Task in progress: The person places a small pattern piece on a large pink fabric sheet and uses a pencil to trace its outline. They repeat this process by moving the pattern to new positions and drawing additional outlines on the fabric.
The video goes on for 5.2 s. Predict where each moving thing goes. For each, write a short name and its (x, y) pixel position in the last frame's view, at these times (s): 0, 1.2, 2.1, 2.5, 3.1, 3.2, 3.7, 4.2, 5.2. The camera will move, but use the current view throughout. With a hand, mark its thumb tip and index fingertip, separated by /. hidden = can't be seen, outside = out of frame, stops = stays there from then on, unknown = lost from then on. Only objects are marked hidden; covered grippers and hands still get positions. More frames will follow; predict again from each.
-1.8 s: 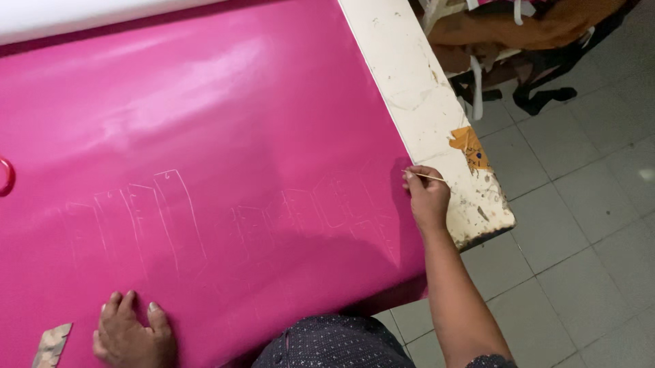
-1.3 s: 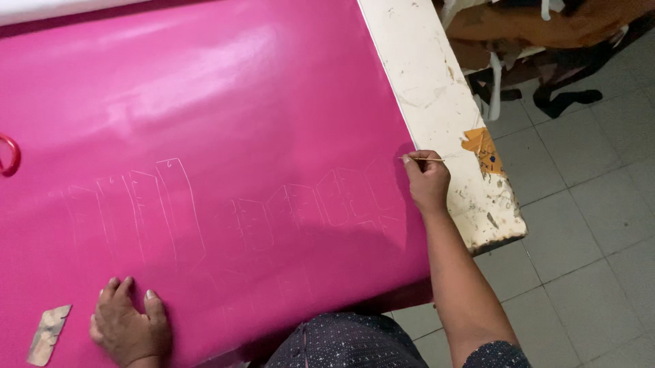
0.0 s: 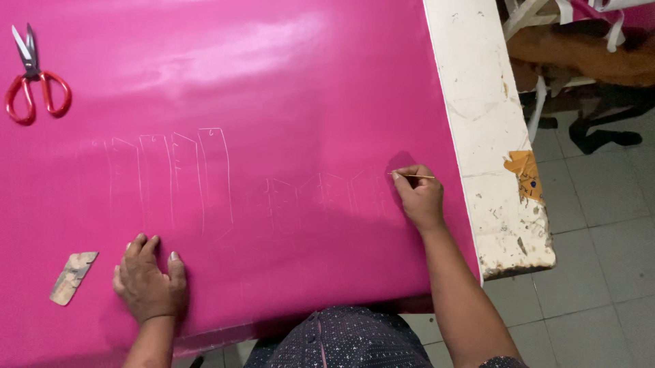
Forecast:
thin gold marking pencil: (411, 176) (363, 181) (313, 184) (298, 186) (310, 187) (322, 200) (374, 227) (402, 234) (459, 154)
notched cardboard pattern piece with dark marks: (73, 278) (73, 278) (73, 278) (73, 278) (73, 278) (73, 278) (84, 263) (186, 233) (441, 151)
left hand: (175, 256)/(153, 238) (178, 257)/(157, 238) (185, 256)/(161, 237) (186, 257)/(164, 237) (188, 255)/(165, 236) (189, 253)/(166, 234) (115, 264)/(84, 253) (189, 242)/(189, 239) (385, 181)/(386, 168)
right hand: (398, 174)/(400, 175) (348, 183)/(350, 180) (301, 187)/(300, 184) (285, 190)/(284, 187) (299, 183)/(294, 191) (313, 189)/(303, 199) (367, 224)/(357, 216) (397, 233)/(387, 226) (440, 162)/(439, 161)

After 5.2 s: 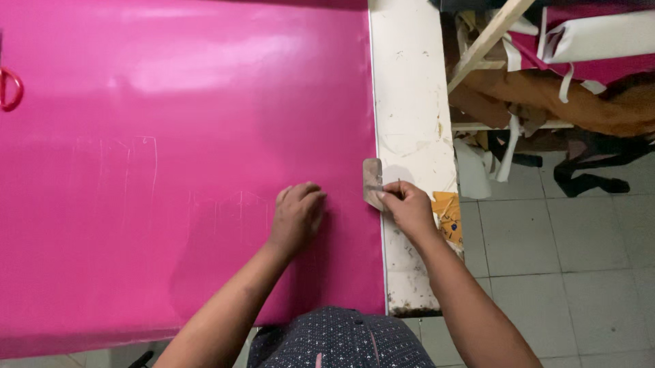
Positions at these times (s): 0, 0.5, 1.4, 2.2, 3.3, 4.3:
thin gold marking pencil: (399, 188) (388, 185) (387, 190) (386, 193) (377, 157) (365, 146)
notched cardboard pattern piece with dark marks: (374, 184) (359, 174) stops
left hand: (321, 206)/(323, 194) (349, 187)/(346, 161) (350, 188)/(347, 162) (350, 189)/(348, 163) (367, 212)/(362, 184) (363, 210)/(366, 187)
right hand: (379, 194)/(381, 192) (373, 184)/(371, 179) (374, 191)/(367, 179) (369, 196)/(368, 180) (371, 159)/(370, 158) (355, 145)/(357, 146)

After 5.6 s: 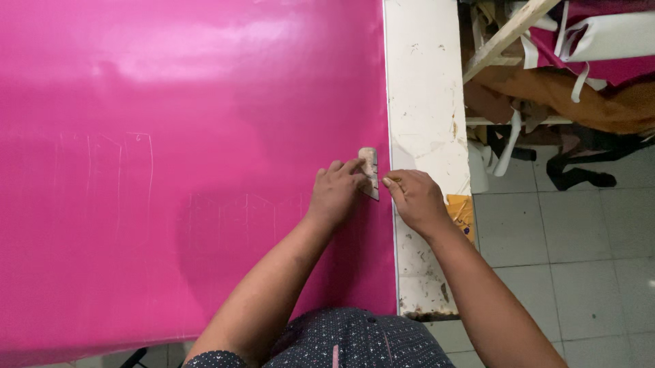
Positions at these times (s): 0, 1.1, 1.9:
thin gold marking pencil: (395, 183) (377, 197) (394, 181)
right hand: (385, 181)/(387, 178) (370, 195)/(370, 191) (395, 171)/(388, 176)

